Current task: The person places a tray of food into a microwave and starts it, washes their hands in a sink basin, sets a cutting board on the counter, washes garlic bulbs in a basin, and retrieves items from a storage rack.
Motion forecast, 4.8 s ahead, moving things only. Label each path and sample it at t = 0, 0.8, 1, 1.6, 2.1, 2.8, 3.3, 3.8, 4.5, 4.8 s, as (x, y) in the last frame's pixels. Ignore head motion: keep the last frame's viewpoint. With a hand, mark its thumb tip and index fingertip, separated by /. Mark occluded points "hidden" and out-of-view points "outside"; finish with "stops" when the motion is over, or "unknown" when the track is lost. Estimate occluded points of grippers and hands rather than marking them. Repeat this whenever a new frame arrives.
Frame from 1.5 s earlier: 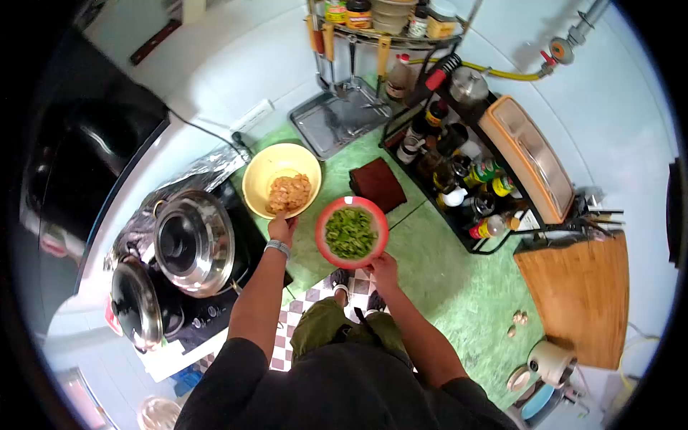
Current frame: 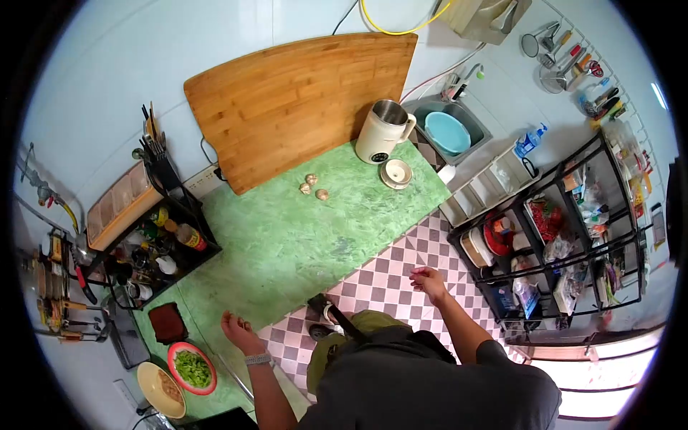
cream electric kettle: (383, 132) (383, 132) (383, 132) (383, 132) (383, 132) (383, 132) (383, 132) (383, 132) (387, 138) (388, 153)
round cream kettle lid: (396, 173) (396, 173) (397, 173) (414, 164) (416, 91) (395, 107) (393, 109) (392, 111) (393, 118) (393, 133)
left hand: (233, 318)/(228, 314) (299, 324)/(296, 322) (337, 298)/(330, 298) (346, 303)/(342, 304) (345, 305)/(338, 303) (357, 333)/(351, 332) (351, 340)/(346, 337) (362, 345)/(357, 343) (374, 355)/(367, 355) (365, 361)/(359, 360)
right hand: (413, 276)/(412, 271) (421, 189)/(417, 188) (415, 173)/(411, 175) (433, 162)/(430, 163) (434, 102)/(435, 99) (414, 112)/(412, 105) (411, 115)/(405, 106) (400, 119)/(393, 101) (413, 130)/(408, 126) (417, 146)/(412, 141)

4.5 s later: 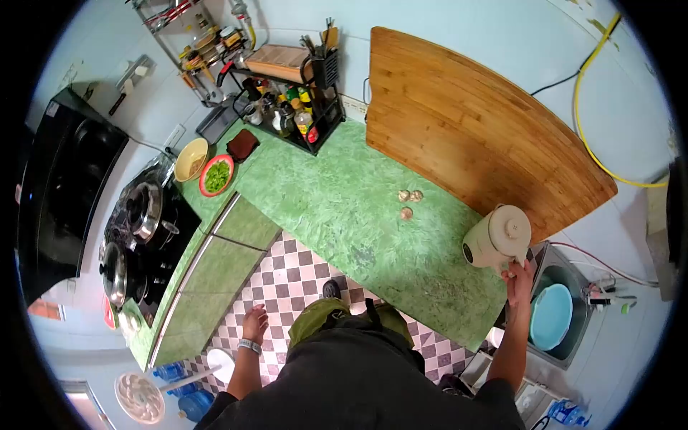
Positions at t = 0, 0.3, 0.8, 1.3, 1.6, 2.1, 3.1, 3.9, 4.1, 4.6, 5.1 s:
cream electric kettle: (491, 241) (459, 243) (264, 162) (232, 133) (238, 132) (278, 154) stops
round cream kettle lid: (511, 230) (475, 230) (265, 147) (233, 132) stops
large wooden cutting board: (478, 131) (478, 131) (478, 131) (478, 131) (478, 131) (478, 131) (478, 131) (483, 151) (481, 159) (459, 231) (445, 241)
bunch of garlic bulbs: (409, 202) (409, 202) (409, 202) (409, 202) (409, 202) (409, 202) (407, 197) (414, 216) (426, 254) (451, 340) (466, 386)
left hand: (261, 311)/(262, 306) (256, 305)/(257, 300) (227, 259)/(229, 256) (214, 254)/(216, 247) (221, 236)/(224, 232) (259, 245)/(262, 242) (411, 79)/(423, 70) (460, 79)/(462, 56) (463, 99)/(459, 79) (409, 209)/(439, 200) (384, 259)/(420, 257)
right hand: (514, 264)/(516, 256) (485, 272)/(488, 262) (281, 176)/(285, 168) (241, 150)/(245, 148) (249, 159)/(255, 149) (398, 267)/(417, 254) (397, 201)/(406, 189) (409, 213)/(420, 208) (427, 248)/(434, 243) (461, 342)/(470, 332) (477, 390)/(486, 381)

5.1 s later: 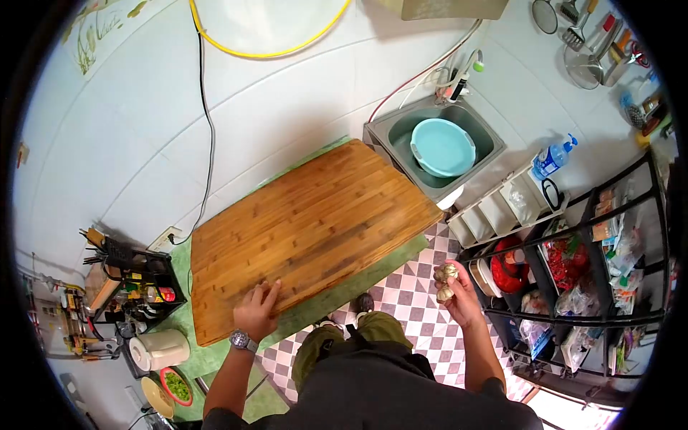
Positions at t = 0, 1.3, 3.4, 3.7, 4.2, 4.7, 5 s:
bunch of garlic bulbs: (444, 281) (449, 302) (351, 199) stops
left hand: (270, 312)/(279, 283) (286, 285)/(282, 261) unknown
right hand: (449, 278)/(448, 262) (455, 298)/(456, 282) (357, 206)/(346, 197) (355, 205)/(342, 198) (357, 206)/(342, 195) (373, 174)/(372, 171) (368, 192)/(367, 191)

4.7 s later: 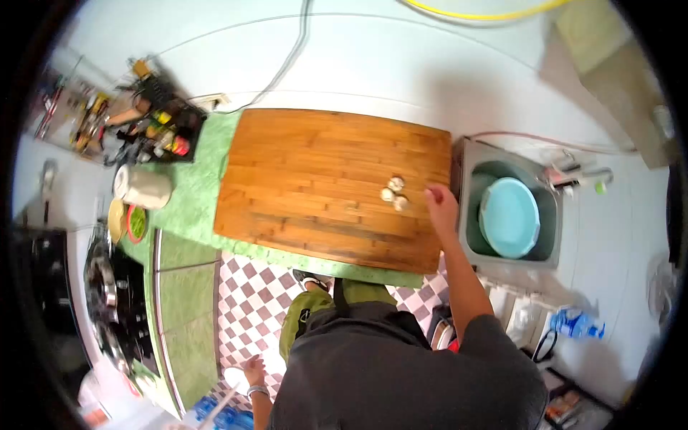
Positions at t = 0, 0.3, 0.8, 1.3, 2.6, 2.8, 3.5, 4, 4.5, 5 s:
bunch of garlic bulbs: (394, 193) (394, 193) (394, 193) (394, 193) (394, 193) (394, 193) (394, 193) (394, 194) (391, 191) (476, 197)
left hand: (259, 360)/(258, 356) (267, 369)/(267, 366) (249, 358)/(251, 354) (236, 369)/(237, 366) (53, 217)/(54, 213) (56, 210)/(58, 205) unknown
right hand: (429, 193)/(431, 188) (409, 206)/(409, 204) (333, 229)/(331, 225) (244, 231)/(241, 232) (249, 268)/(251, 264) (244, 288)/(247, 286) unknown

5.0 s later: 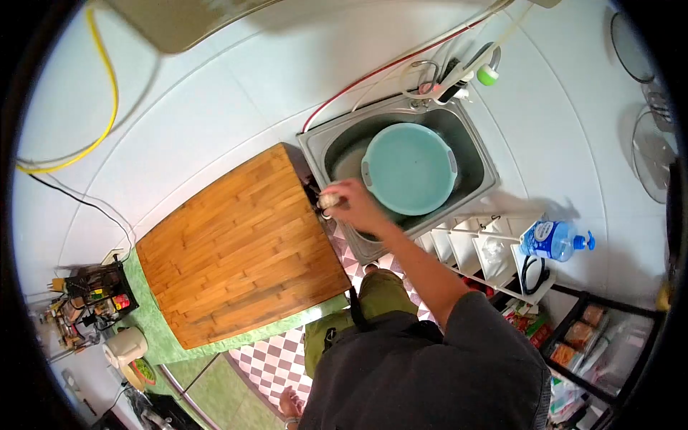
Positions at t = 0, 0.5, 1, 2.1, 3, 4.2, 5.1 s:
bunch of garlic bulbs: (328, 202) (398, 174) (400, 175) (382, 179) stops
left hand: (287, 389)/(291, 388) (304, 393)/(308, 391) (318, 398)/(319, 395) (330, 399)/(330, 395) (341, 400)/(341, 396) (220, 386)/(215, 383) (182, 328)/(174, 327)
right hand: (330, 214)/(328, 194) (397, 181)/(395, 170) (400, 175)/(399, 167) (399, 189)/(399, 183) (415, 176)/(411, 162) (410, 188)/(410, 170) (406, 207)/(420, 183)

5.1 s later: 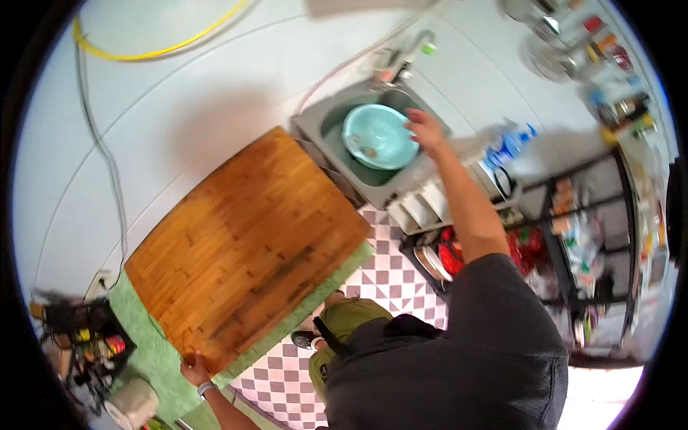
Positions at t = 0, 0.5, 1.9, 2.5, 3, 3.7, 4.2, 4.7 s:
left hand: (198, 352)/(187, 358) (200, 351)/(188, 356) (290, 411)/(292, 411) outside (377, 427)/(378, 426) (411, 426)/(411, 426) (407, 429)/outside (396, 429)/(398, 429)
right hand: (405, 129)/(408, 113) (377, 180)/(383, 148) (442, 349)/(444, 347) (461, 327)/(462, 325) (481, 318)/(481, 317) (462, 290)/(463, 287) (456, 260)/(459, 251) (462, 258)/(465, 253)

